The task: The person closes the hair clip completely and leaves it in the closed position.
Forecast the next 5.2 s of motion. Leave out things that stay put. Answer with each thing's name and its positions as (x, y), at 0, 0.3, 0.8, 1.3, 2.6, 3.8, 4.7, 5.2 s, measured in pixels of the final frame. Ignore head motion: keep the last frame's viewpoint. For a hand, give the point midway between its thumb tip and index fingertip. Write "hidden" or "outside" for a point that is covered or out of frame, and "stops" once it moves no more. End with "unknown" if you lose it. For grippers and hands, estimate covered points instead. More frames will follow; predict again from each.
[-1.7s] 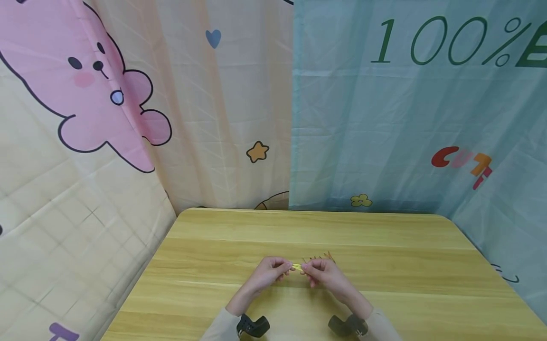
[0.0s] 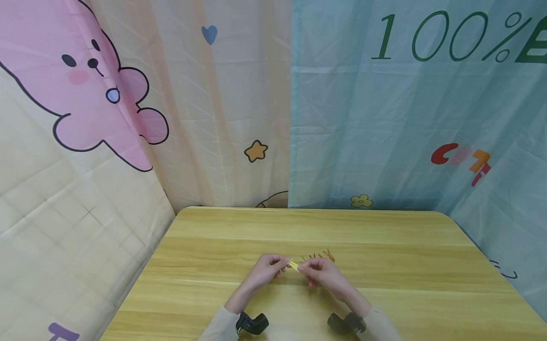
yellow snap hair clip: (294, 265) (294, 267) (294, 267) (293, 265) (284, 266) stops
left hand: (286, 266) (287, 266) (286, 265) (279, 258) (265, 249) stops
right hand: (298, 273) (299, 273) (298, 274) (297, 273) (287, 274) stops

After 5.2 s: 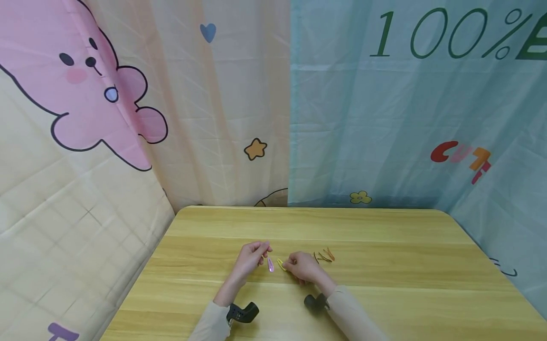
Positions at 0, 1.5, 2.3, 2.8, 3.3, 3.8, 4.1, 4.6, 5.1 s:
left hand: (268, 250) (268, 250) (269, 250) (270, 252) (271, 252) (271, 252) (271, 253) (275, 256) (281, 262)
right hand: (284, 270) (299, 268) (309, 265) (308, 263) (308, 265) (309, 268) (309, 268) (310, 265) (309, 261)

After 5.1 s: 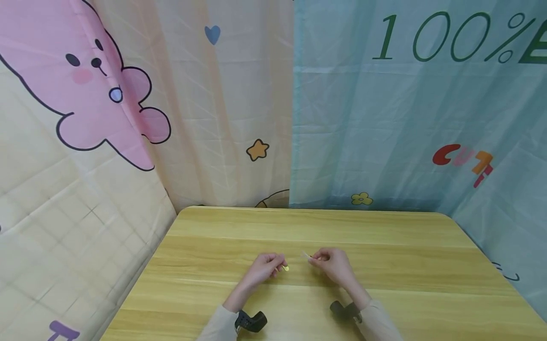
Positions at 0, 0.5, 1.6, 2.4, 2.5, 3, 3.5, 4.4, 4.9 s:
white snap hair clip: (307, 257) (301, 261) (296, 265) stops
right hand: (309, 262) (303, 265) (297, 271) stops

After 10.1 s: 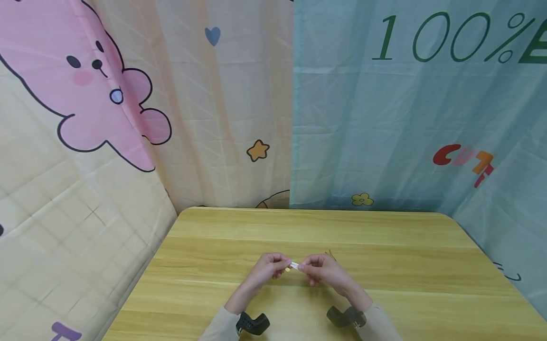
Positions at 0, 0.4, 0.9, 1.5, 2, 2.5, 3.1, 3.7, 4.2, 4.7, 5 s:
left hand: (289, 266) (289, 265) (289, 264) (285, 259) (282, 257) stops

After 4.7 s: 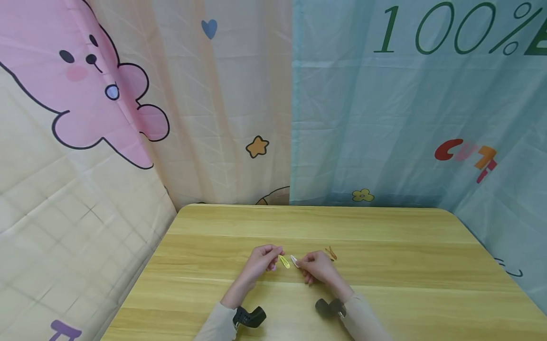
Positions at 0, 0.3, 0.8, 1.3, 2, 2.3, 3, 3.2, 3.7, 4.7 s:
right hand: (296, 269) (296, 269) (297, 267) (297, 267) (297, 267) (297, 267) (313, 258) (317, 258) (319, 264) (319, 266)

